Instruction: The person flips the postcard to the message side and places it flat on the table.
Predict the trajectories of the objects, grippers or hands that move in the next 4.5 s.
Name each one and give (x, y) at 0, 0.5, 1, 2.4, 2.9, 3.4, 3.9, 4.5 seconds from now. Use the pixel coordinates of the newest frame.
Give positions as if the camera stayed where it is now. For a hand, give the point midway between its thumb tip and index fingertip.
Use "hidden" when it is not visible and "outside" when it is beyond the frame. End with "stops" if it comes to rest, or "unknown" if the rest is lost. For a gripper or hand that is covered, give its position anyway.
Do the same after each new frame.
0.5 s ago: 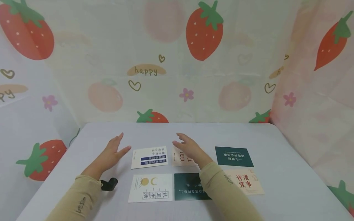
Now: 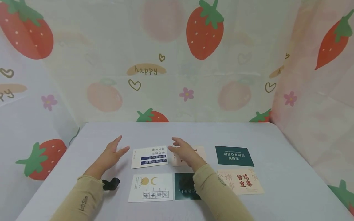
right hand: (169, 140) (168, 142) (168, 145) stops

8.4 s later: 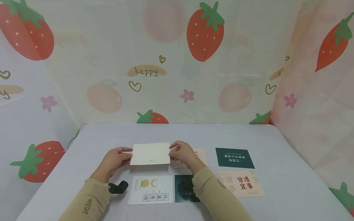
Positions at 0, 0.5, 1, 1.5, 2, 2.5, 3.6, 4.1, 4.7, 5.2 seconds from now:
left hand: (134, 149) (134, 150) (135, 153) (135, 155) (135, 153) (135, 152) (134, 150) (138, 149) (145, 147) (154, 146)
right hand: (168, 148) (168, 148) (168, 150) (168, 153) (168, 153) (168, 153) (169, 152) (174, 148) (183, 146) (190, 145)

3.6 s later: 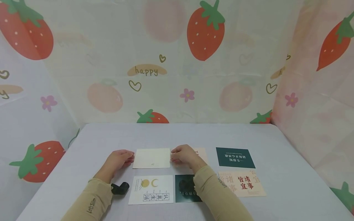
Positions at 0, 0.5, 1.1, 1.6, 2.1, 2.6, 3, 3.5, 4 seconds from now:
left hand: (134, 150) (138, 148) (145, 147) (154, 145) (162, 145) (167, 146) (168, 148) (169, 149) (171, 149)
right hand: (170, 151) (175, 148) (184, 146) (191, 145) (198, 144) (202, 145) (204, 147) stops

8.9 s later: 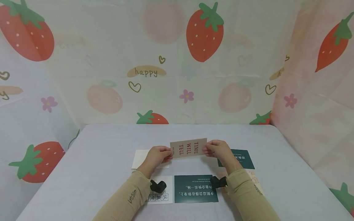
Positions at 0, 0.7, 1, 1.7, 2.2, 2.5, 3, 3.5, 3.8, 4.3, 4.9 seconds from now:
right hand: (201, 142) (201, 143) (201, 143) (200, 145) (201, 145) (201, 147) (202, 145) (200, 145) (200, 146) (201, 150) (202, 152)

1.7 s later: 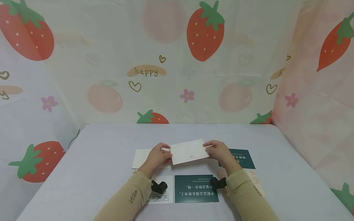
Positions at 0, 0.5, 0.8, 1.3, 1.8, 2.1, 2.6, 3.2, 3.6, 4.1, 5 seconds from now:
left hand: (170, 148) (170, 147) (170, 147) (170, 147) (170, 145) (170, 146) (170, 149) (169, 150) (169, 150) (169, 149) (176, 143)
right hand: (201, 145) (201, 145) (201, 147) (202, 145) (201, 145) (201, 146) (202, 150) (202, 152) (202, 152) (202, 152) (213, 142)

